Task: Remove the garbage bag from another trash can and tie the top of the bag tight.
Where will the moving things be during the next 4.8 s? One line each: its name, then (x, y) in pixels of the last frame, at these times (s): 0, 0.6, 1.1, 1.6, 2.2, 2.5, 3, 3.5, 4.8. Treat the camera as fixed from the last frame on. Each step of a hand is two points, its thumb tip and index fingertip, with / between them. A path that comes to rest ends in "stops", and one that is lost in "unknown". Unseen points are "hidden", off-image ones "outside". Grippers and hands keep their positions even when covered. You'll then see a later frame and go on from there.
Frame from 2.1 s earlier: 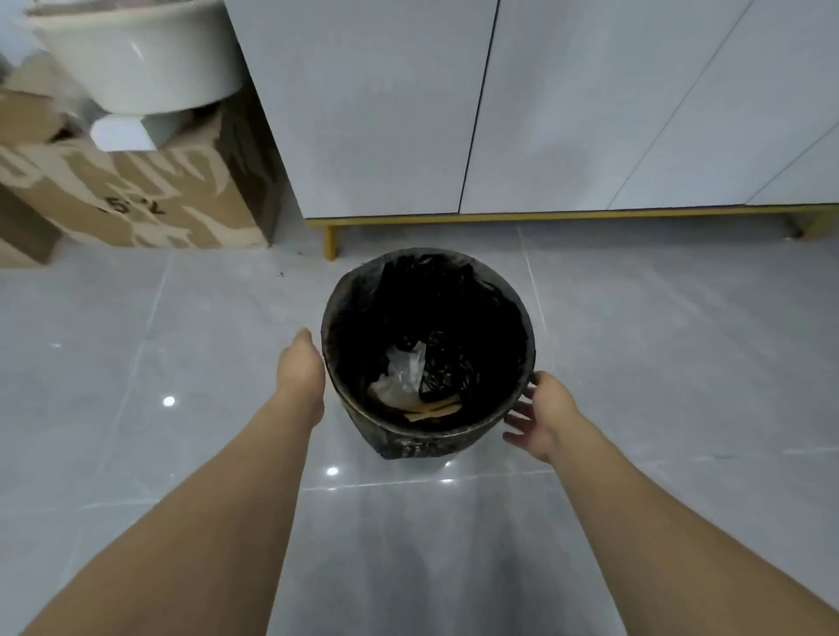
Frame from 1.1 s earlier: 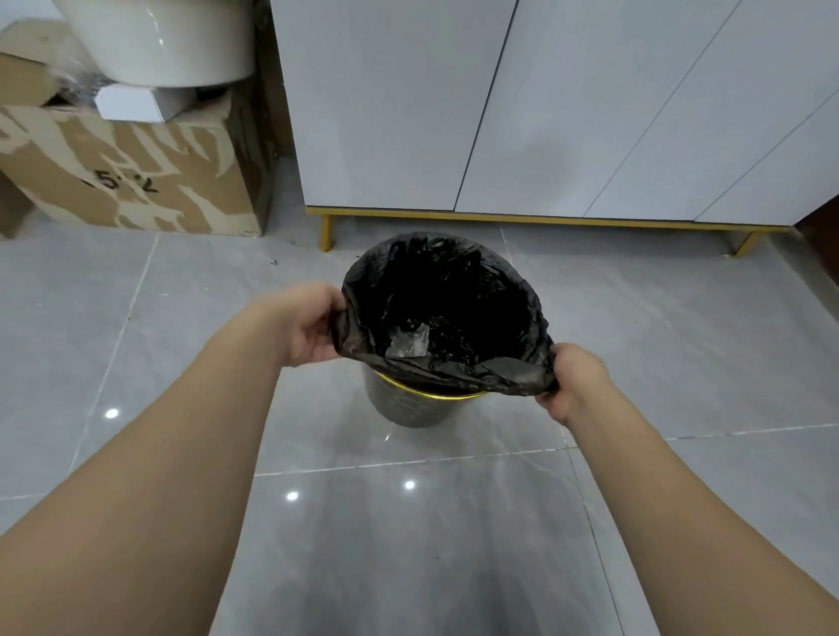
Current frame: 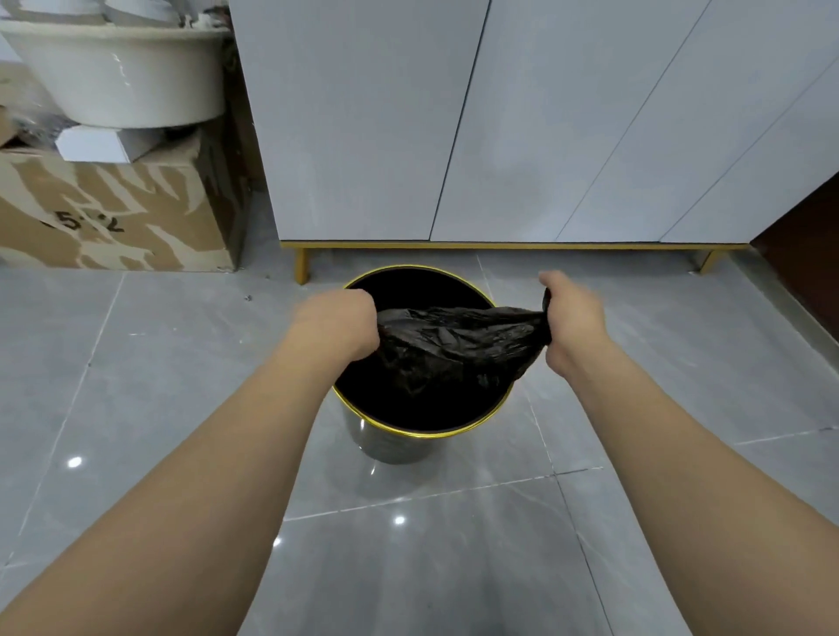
black garbage bag: (452, 348) (727, 280) (677, 465) (668, 472) (647, 492) (649, 490) (622, 505) (636, 490) (592, 480)
left hand: (358, 325)/(354, 324) outside (605, 451)/(599, 440) (596, 449)/(589, 449) (609, 479)/(604, 474) (618, 447)/(610, 409) (556, 522)/(546, 496) (556, 413)/(556, 417) (557, 502)/(545, 503)
right hand: (538, 284)/(560, 300) outside (779, 368)/(793, 386) (827, 348)/(809, 350) (710, 464)/(678, 415) (674, 424)/(682, 414) (689, 532)/(688, 505) (729, 511)/(782, 521) (660, 439)/(665, 445)

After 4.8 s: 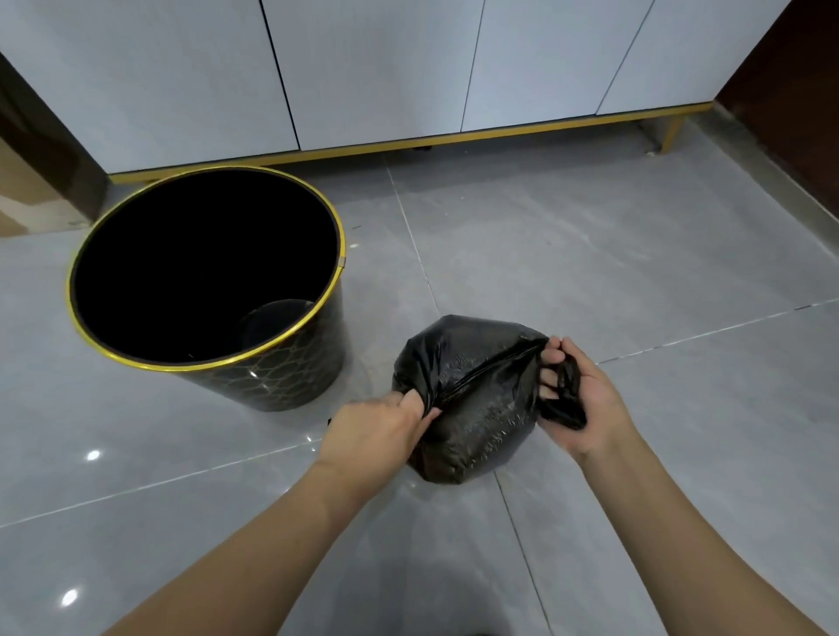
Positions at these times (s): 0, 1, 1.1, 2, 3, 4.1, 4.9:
black garbage bag: (472, 397) (458, 375) (457, 379) (456, 396) (451, 448) (474, 431) (443, 372)
left hand: (431, 428)/(403, 431) (395, 398)/(399, 396) (377, 385)/(389, 381) (424, 333)/(432, 335) (435, 361)/(454, 364) (455, 399)/(457, 366) (354, 359)/(378, 363)
right hand: (554, 338)/(552, 344) (470, 391)/(450, 351) (468, 402)/(444, 375) (448, 409)/(440, 405) (481, 385)/(464, 348) (503, 381)/(466, 384) (508, 353)/(548, 390)

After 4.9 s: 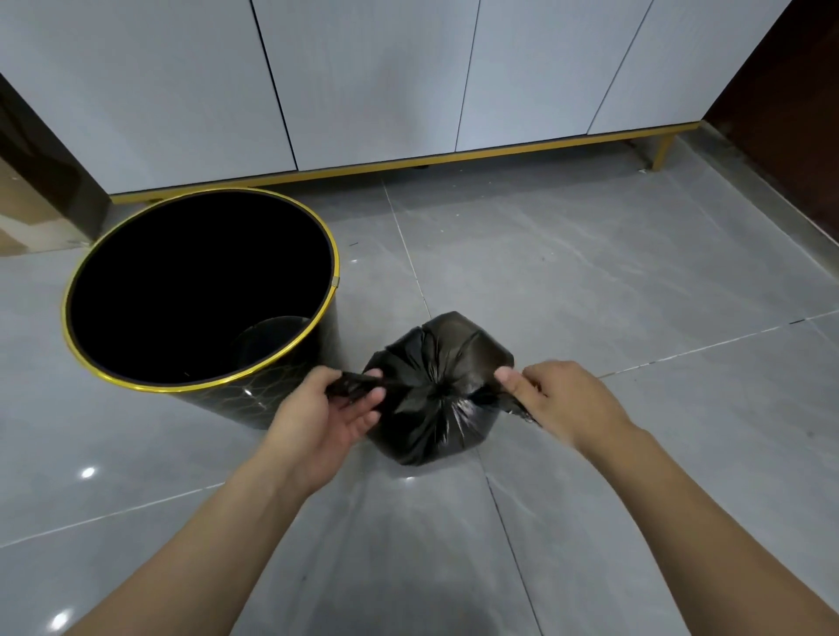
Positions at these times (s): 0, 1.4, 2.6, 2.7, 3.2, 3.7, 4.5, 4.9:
black garbage bag: (437, 391) (478, 414) (432, 462) (431, 465) (432, 465) (435, 476) (439, 479) (438, 483)
left hand: (348, 378)/(371, 382) (458, 458)/(435, 451) (408, 379)/(420, 392) (408, 390)/(420, 401) (427, 431)/(427, 398) (417, 394)/(439, 392) (415, 399)/(435, 394) (421, 405)/(446, 398)
right hand: (500, 372)/(542, 408) (518, 370)/(513, 372) (451, 426)/(451, 416) (450, 423)/(445, 407) (458, 426)/(434, 400) (451, 426)/(438, 424) (455, 421)/(451, 412) (448, 429)/(452, 435)

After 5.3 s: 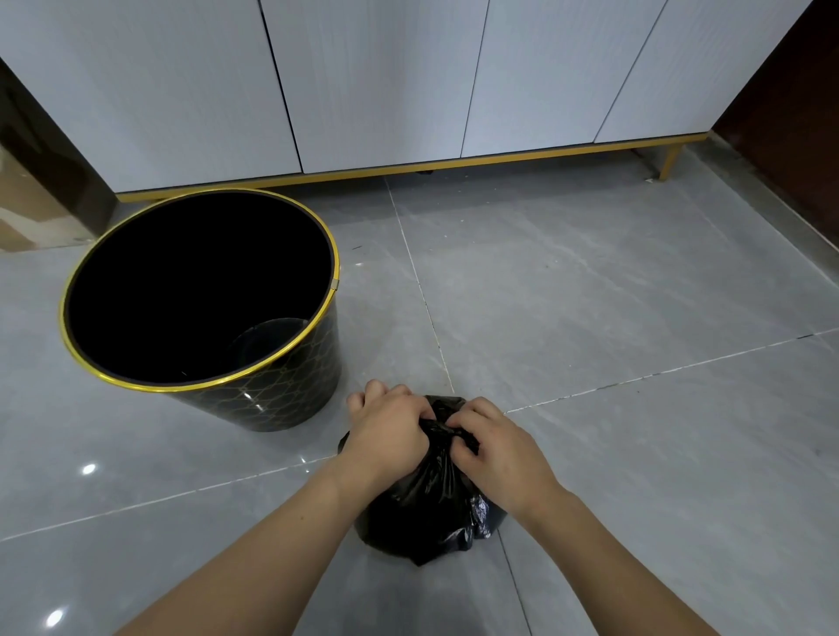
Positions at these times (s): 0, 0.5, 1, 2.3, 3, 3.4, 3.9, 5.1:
black garbage bag: (430, 496) (445, 472) (446, 474) (448, 479) (443, 473) (445, 473) (453, 456) (456, 455)
left hand: (410, 416)/(434, 411) (410, 404)/(428, 400) (407, 405)/(425, 400) (449, 424)/(450, 422) (416, 394)/(417, 410) (418, 400)/(419, 418) (359, 409)/(348, 438) (385, 404)/(383, 415)
right hand: (454, 441)/(443, 430) (460, 414)/(438, 416) (463, 426)/(449, 423) (470, 423)/(454, 426) (465, 423)/(453, 424) (466, 408)/(459, 394) (498, 385)/(499, 392) (529, 388)/(534, 381)

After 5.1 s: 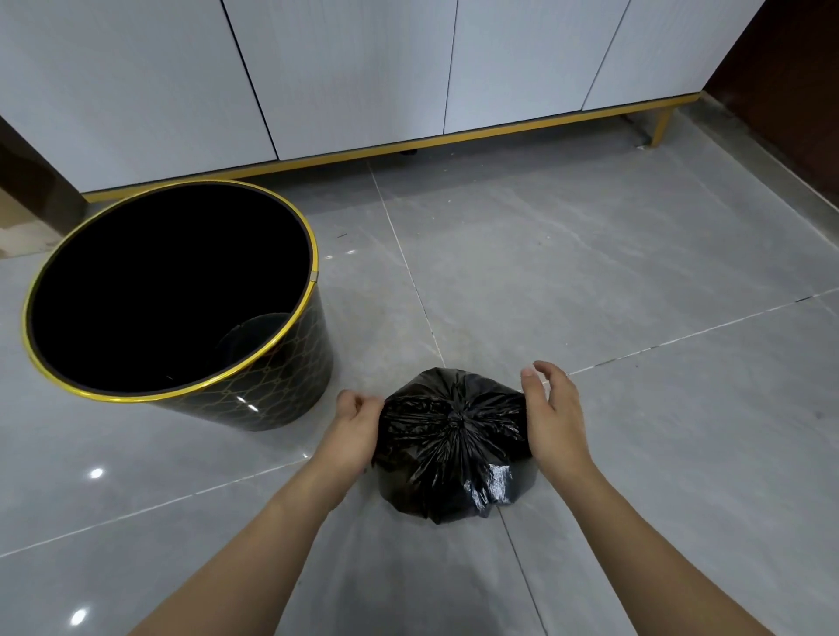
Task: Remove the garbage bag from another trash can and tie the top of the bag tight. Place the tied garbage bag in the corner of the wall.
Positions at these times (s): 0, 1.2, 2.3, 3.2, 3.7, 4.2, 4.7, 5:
black garbage bag: (454, 443) hidden hidden hidden hidden outside outside outside

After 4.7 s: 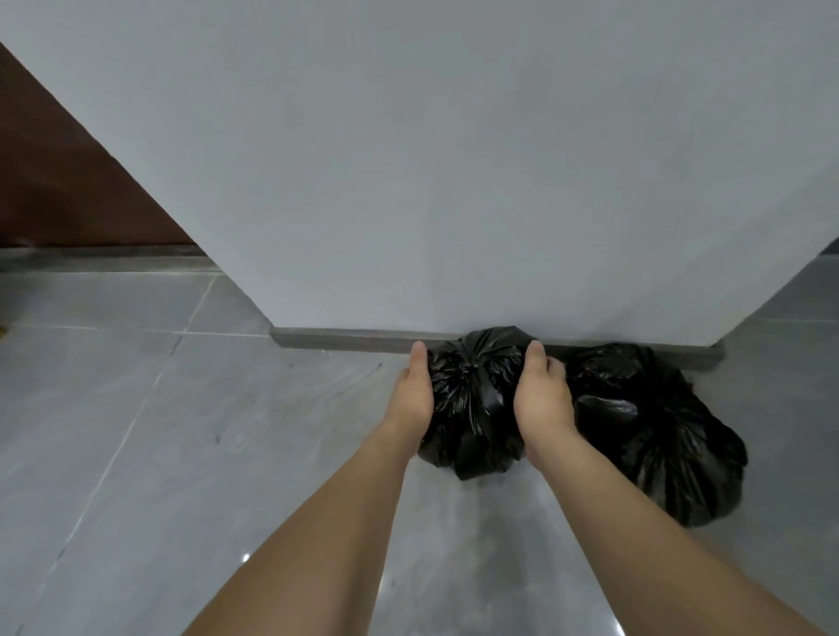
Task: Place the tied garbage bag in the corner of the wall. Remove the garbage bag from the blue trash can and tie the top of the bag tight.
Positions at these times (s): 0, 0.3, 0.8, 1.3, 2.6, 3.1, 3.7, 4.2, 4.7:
black garbage bag: (473, 400) (479, 404) (456, 416) (456, 416) hidden hidden hidden hidden hidden
left hand: (423, 336)/(438, 363) (430, 338)/(442, 361) (400, 356)/(397, 372) outside unknown
right hand: (540, 347)/(539, 354) (528, 342)/(542, 339) (515, 356)/(536, 342) outside unknown

